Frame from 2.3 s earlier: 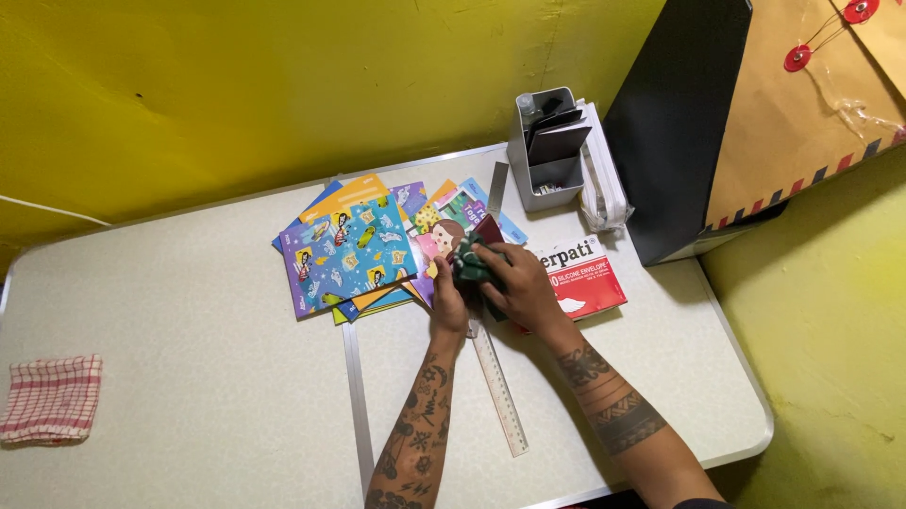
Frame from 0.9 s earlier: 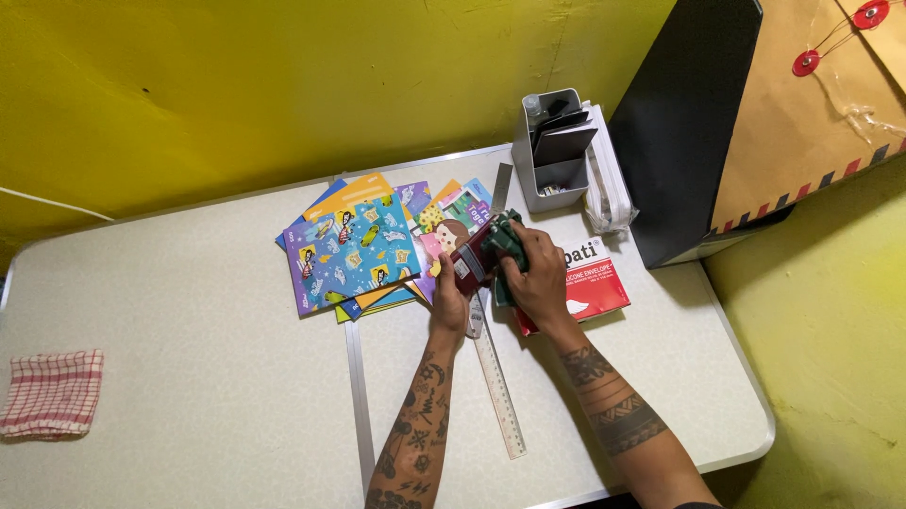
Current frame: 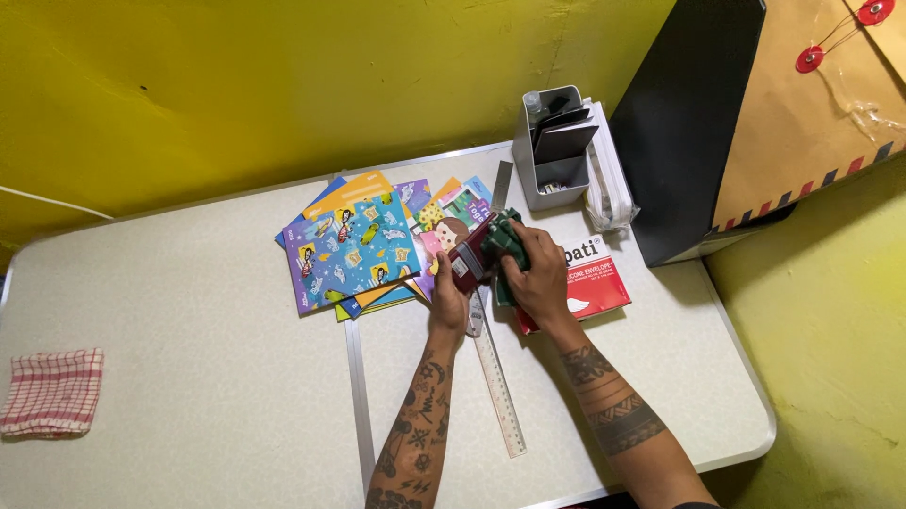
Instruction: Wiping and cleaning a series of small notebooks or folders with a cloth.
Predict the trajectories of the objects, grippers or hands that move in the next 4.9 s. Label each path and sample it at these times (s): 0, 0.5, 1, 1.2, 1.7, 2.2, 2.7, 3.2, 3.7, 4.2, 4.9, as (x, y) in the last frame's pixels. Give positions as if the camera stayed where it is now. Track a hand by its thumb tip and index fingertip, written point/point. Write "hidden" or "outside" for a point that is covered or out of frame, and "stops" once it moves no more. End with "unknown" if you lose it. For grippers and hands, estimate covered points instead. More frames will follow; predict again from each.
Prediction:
small maroon notebook: (477, 253) (476, 249) (475, 247) (477, 242) (480, 247) (478, 241) (477, 251) (477, 258) (473, 259) (480, 260) (497, 247)
green checked cloth: (505, 249) (503, 251) (510, 246) (494, 257) (498, 251) (499, 251) (510, 248) (505, 252) (502, 254) (504, 254) (528, 246)
left hand: (439, 252)/(475, 241) (441, 255)/(472, 240) (446, 256)/(466, 239) (466, 256)/(484, 250) (457, 252)/(474, 231) (466, 266)/(477, 250) (456, 256)/(477, 242) (458, 254)/(479, 241) (476, 258)/(481, 245) (485, 269)/(483, 248) (473, 278)/(489, 245)
right hand: (505, 257)/(513, 220) (506, 261)/(506, 225) (512, 254)/(519, 218) (501, 270)/(496, 234) (504, 263)/(507, 224) (504, 264)/(507, 227) (512, 256)/(522, 220) (509, 260)/(515, 224) (506, 262)/(516, 233) (507, 263)/(516, 233) (531, 238)/(547, 221)

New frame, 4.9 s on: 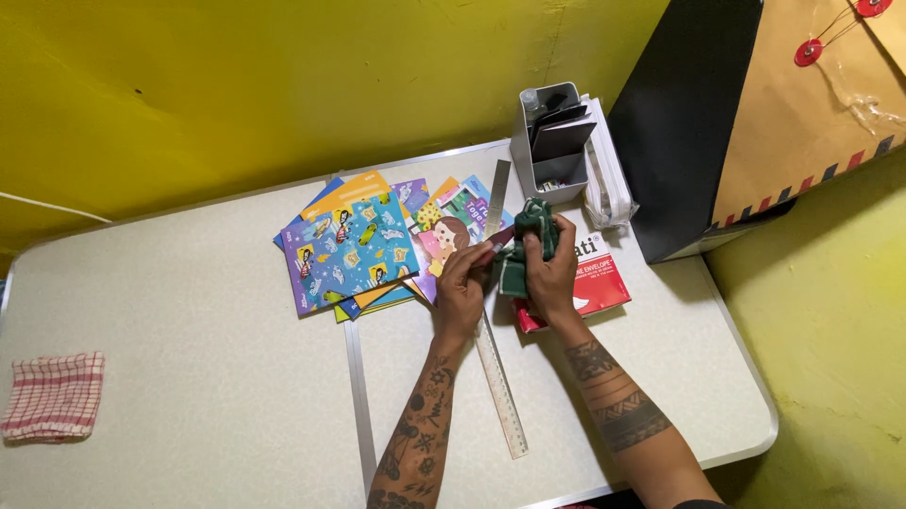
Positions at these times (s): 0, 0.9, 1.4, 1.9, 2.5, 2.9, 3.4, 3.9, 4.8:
small maroon notebook: (495, 245) (468, 252) (485, 249) (478, 246) (476, 241) (489, 243) (491, 244) (486, 246) (484, 247)
green checked cloth: (527, 243) (510, 263) (521, 263) (504, 267) stops
left hand: (471, 276)/(487, 243) (468, 255)/(462, 234) (485, 253)/(484, 236) (477, 253)/(477, 235) (471, 249)/(471, 231) (487, 257)/(482, 234) (484, 255)/(477, 230) (482, 256)/(475, 231) (477, 257)/(472, 230)
right hand: (530, 235)/(545, 218) (498, 266)/(505, 232) (512, 255)/(516, 245) (508, 255)/(507, 235) (496, 268)/(503, 240) (522, 242)/(513, 234) (513, 249)/(511, 236) (504, 256)/(505, 241) (496, 262)/(503, 236)

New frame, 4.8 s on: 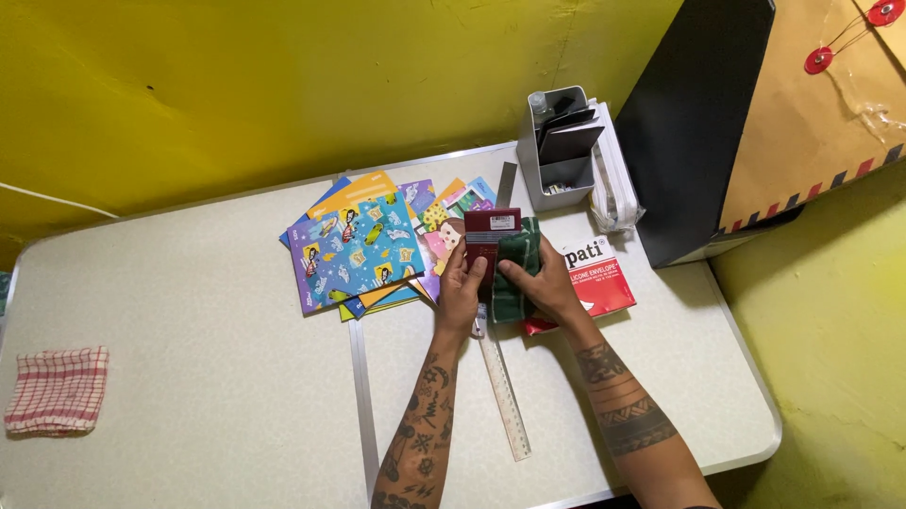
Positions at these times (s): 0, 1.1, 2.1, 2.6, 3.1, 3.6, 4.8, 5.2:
right hand: (502, 263)/(510, 238) (508, 259)/(512, 241) (516, 254)/(518, 238) (511, 259)/(513, 239) (516, 254)/(516, 235) (513, 254)/(512, 239) (523, 248)/(519, 237) (508, 260)/(510, 244)

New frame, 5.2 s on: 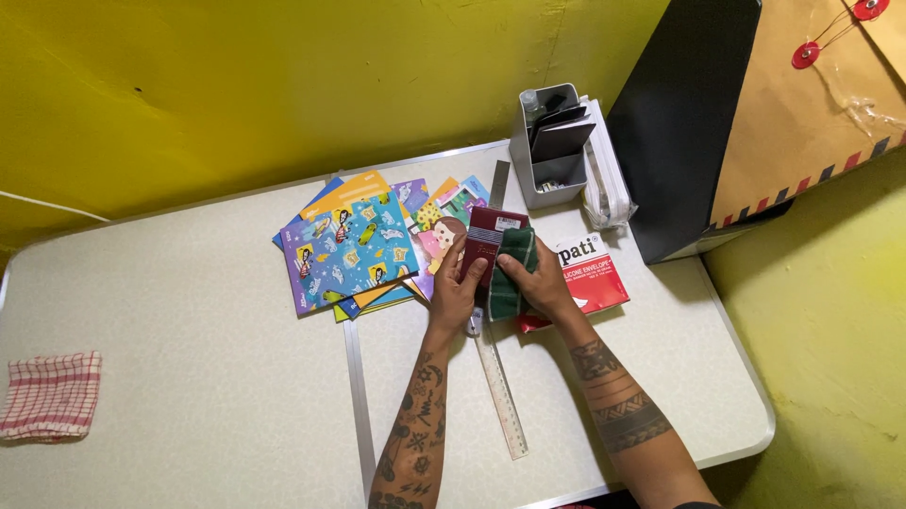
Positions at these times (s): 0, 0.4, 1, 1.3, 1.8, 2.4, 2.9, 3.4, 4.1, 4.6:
small maroon notebook: (491, 246) (497, 243) (490, 245) (493, 240) (491, 240) (495, 238) (486, 248) (492, 241) (472, 247) (473, 250)
green checked cloth: (511, 271) (524, 259) (518, 262) (512, 270) (508, 271) (512, 269) (515, 265) (519, 261) (491, 254) (554, 231)
left hand: (484, 259)/(473, 231) (494, 269)/(490, 240) (485, 260)/(482, 240) (484, 258)/(474, 233) (482, 256)/(477, 233) (486, 255)/(481, 234) (476, 263)/(472, 238) (486, 262)/(487, 243) (461, 260)/(468, 250) (455, 255)/(467, 258)
right hand: (502, 258)/(503, 242) (523, 242)/(517, 234) (515, 247)/(514, 236) (504, 257)/(506, 242) (499, 259)/(502, 243) (503, 257)/(506, 240) (509, 253)/(510, 241) (522, 244)/(515, 235) (505, 276)/(505, 237) (550, 242)/(579, 210)

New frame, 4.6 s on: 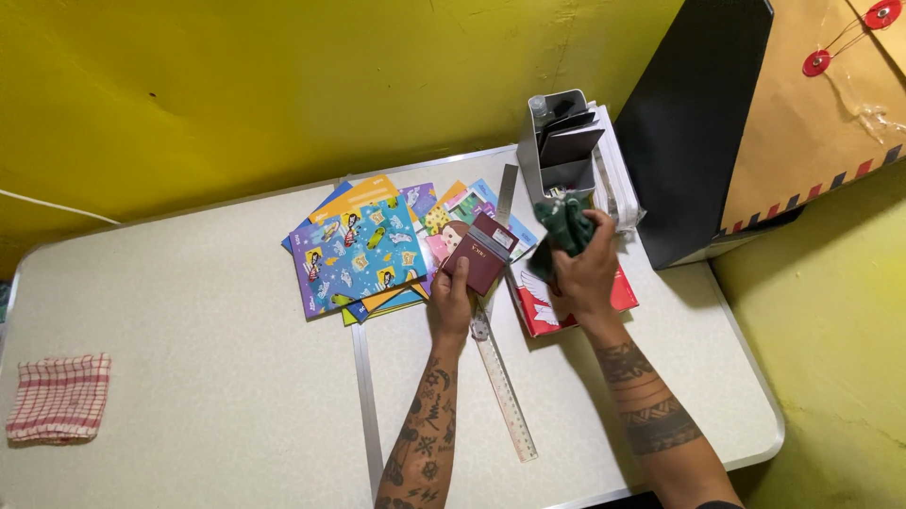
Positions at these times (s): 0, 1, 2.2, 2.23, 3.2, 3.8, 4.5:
green checked cloth: (561, 235) (525, 237) (508, 234) (504, 237) (502, 234) (510, 232) (500, 241)
left hand: (462, 257)/(474, 261) (461, 260)/(470, 252) (467, 256)/(477, 243) (463, 255)/(477, 246) (466, 256)/(487, 254) (472, 254)/(485, 235) (463, 259)/(479, 232)
right hand: (556, 245)/(586, 213) (535, 258)/(543, 221) (504, 249)/(526, 216) (501, 254)/(519, 220) (498, 247)/(512, 213) (507, 248)/(519, 208) (496, 260)/(507, 219)

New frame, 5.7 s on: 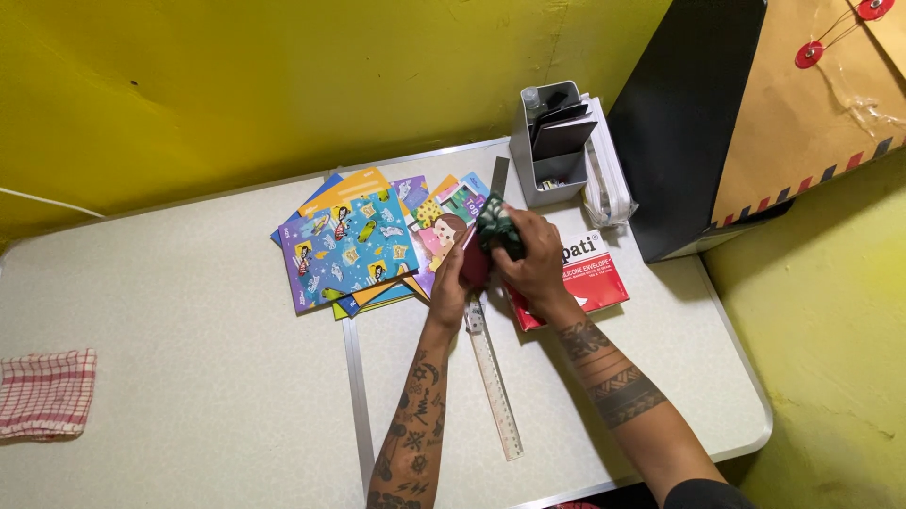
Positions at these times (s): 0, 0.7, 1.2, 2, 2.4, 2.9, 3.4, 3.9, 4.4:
green checked cloth: (497, 229) (480, 244) (497, 230) (485, 240) (484, 244) (494, 235) (493, 235) (487, 241) (501, 225)
right hand: (497, 248)/(505, 205) (486, 267)/(480, 225) (496, 246)/(506, 206) (489, 263)/(488, 220) (488, 265)/(489, 222) (494, 256)/(498, 214) (493, 254)/(497, 212) (488, 262)/(490, 221) (499, 239)/(511, 203)

